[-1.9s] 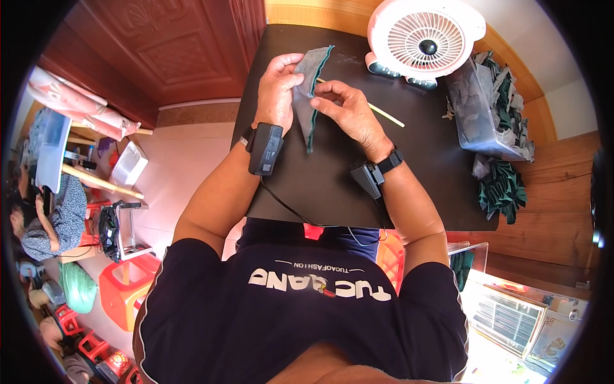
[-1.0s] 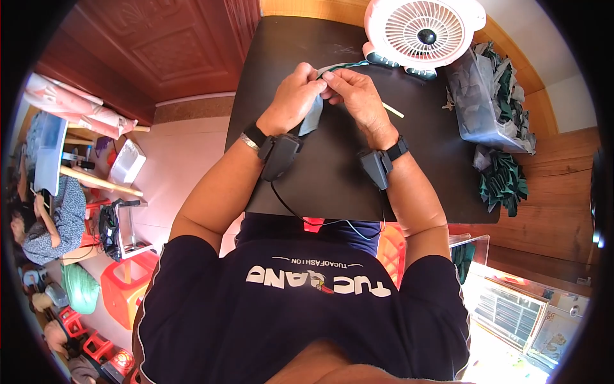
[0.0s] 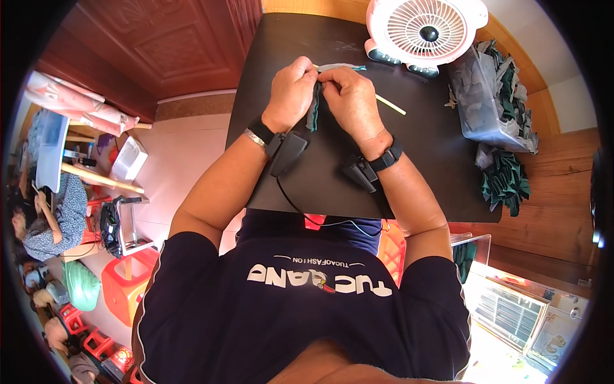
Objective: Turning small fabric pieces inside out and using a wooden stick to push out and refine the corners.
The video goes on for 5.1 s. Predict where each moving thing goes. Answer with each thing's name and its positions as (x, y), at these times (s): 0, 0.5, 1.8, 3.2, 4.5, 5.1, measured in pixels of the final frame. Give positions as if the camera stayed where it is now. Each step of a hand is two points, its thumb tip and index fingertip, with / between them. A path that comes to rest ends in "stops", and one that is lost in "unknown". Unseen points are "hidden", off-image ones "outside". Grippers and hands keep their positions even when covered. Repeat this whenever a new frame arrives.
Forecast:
gray and dark green fabric piece: (318, 77) (319, 85) (313, 58) (330, 69) (321, 98) (321, 95)
left hand: (312, 73)/(313, 73) (314, 73)/(317, 74) (316, 66)/(327, 61) (334, 85)/(338, 84) (313, 89)/(322, 86) (313, 80)/(321, 82)
right hand: (329, 81)/(323, 76) (329, 80)/(321, 72) (328, 76)/(314, 53) (330, 75)/(321, 64) (321, 101)/(316, 98) (323, 93)/(319, 88)

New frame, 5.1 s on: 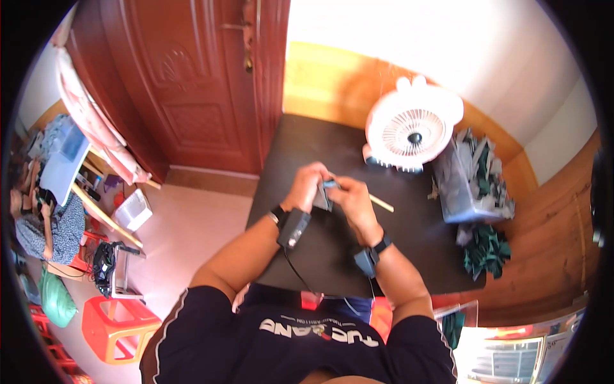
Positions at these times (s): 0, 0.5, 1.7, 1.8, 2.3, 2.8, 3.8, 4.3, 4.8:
gray and dark green fabric piece: (325, 192) (323, 181) (332, 185) (332, 186) (332, 183) (333, 183) (326, 181) (338, 179) (328, 177)
left hand: (320, 178)/(326, 180) (316, 172)/(322, 172) (325, 175)/(326, 177) (326, 175)/(328, 177) (326, 175)/(325, 176) (327, 176)/(328, 175) (323, 175)/(323, 176) (336, 186)/(334, 180) (323, 178)/(333, 172)
right hand: (327, 191)/(324, 186) (328, 176)/(329, 177) (332, 184)/(332, 180) (332, 182)/(334, 180) (332, 179)/(333, 172) (334, 177)/(338, 174) (329, 187)/(331, 174) (338, 176)/(345, 169) (328, 177)/(338, 172)

